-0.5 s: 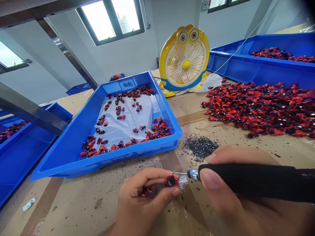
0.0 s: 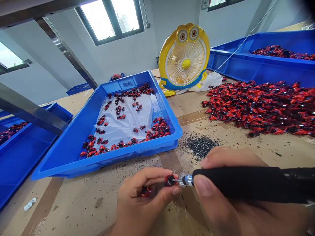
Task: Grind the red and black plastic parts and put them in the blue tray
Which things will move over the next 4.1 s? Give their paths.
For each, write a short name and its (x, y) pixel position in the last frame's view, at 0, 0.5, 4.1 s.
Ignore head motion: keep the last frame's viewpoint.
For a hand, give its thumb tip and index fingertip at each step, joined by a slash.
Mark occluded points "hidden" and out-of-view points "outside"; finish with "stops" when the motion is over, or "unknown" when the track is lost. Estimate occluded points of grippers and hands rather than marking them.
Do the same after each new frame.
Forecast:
black handheld rotary grinder: (236, 183) (246, 181) (251, 162)
red and black plastic part: (146, 191) (147, 190) (150, 156)
left hand: (177, 184)/(172, 177) (176, 184)/(172, 177) (147, 153)/(149, 149)
right hand: (193, 167)/(203, 170) (199, 167)/(213, 166) (211, 162)/(215, 160)

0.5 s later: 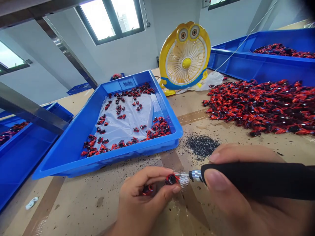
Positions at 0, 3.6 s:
black handheld rotary grinder: (249, 180) (253, 161)
red and black plastic part: (148, 189) (151, 155)
left hand: (177, 183)/(172, 176) (147, 152)/(150, 148)
right hand: (200, 165)/(214, 165) (213, 161)/(216, 159)

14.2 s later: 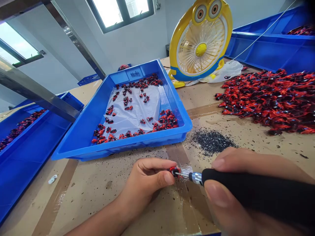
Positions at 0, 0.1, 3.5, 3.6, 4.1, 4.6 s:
left hand: (177, 176)/(172, 167) (177, 177)/(172, 168) (181, 183)/(173, 173) (179, 180)/(171, 171) (178, 178)/(173, 172) (177, 177)/(173, 171)

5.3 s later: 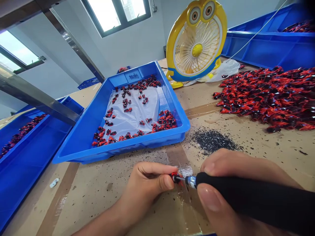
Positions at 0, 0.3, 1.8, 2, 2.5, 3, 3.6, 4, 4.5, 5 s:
black handheld rotary grinder: (245, 195) (242, 198) (261, 201) (263, 200) (256, 194) (259, 206) (268, 213) (262, 204) (258, 203) (255, 202)
red and black plastic part: (176, 178) (176, 179) (171, 173) (170, 174) (172, 175) (172, 179) (170, 181) (169, 174) (172, 175) (172, 176)
left hand: (180, 179)/(174, 172) (180, 180)/(174, 174) (174, 173)/(170, 169) (173, 173)/(170, 169) (176, 178)/(170, 171) (175, 181)/(170, 172) (172, 184)/(167, 175) (171, 175)/(167, 170) (174, 176)/(168, 169) (175, 180)/(168, 171)
right hand: (198, 173)/(204, 174) (198, 175)/(204, 175) (199, 180)/(211, 164) (228, 188)/(225, 173) (209, 178)/(223, 166) (210, 199)/(220, 189) (217, 208)/(223, 198) (218, 193)/(220, 178) (197, 203)/(221, 173) (193, 197)/(218, 171)

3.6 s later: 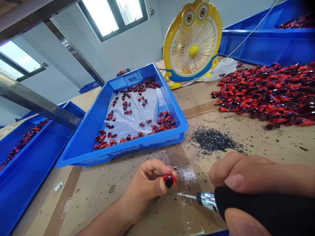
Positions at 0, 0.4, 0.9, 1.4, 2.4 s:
black handheld rotary grinder: (263, 210) (258, 201) (251, 199) (248, 199) (241, 198)
red and black plastic part: (169, 181) (169, 174) (171, 175) (172, 176) (175, 178)
left hand: (172, 184)/(167, 176) (170, 175)/(167, 170) (173, 176)/(168, 169) (175, 180)/(168, 171) (177, 181)/(171, 173)
right hand: (216, 206)/(220, 196) (216, 192)/(217, 177) (194, 201)/(217, 171) (190, 195)/(214, 170) (195, 196)/(212, 176)

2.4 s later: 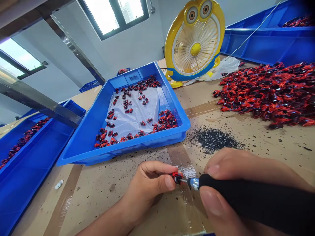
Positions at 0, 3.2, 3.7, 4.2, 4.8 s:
black handheld rotary grinder: (247, 197) hidden hidden hidden (276, 169)
red and black plastic part: hidden hidden hidden (166, 158) (168, 166)
left hand: (179, 180)/(173, 172) (154, 124)/(151, 121) (147, 115)/(145, 109) (166, 162)/(167, 141) (166, 172)/(166, 162)

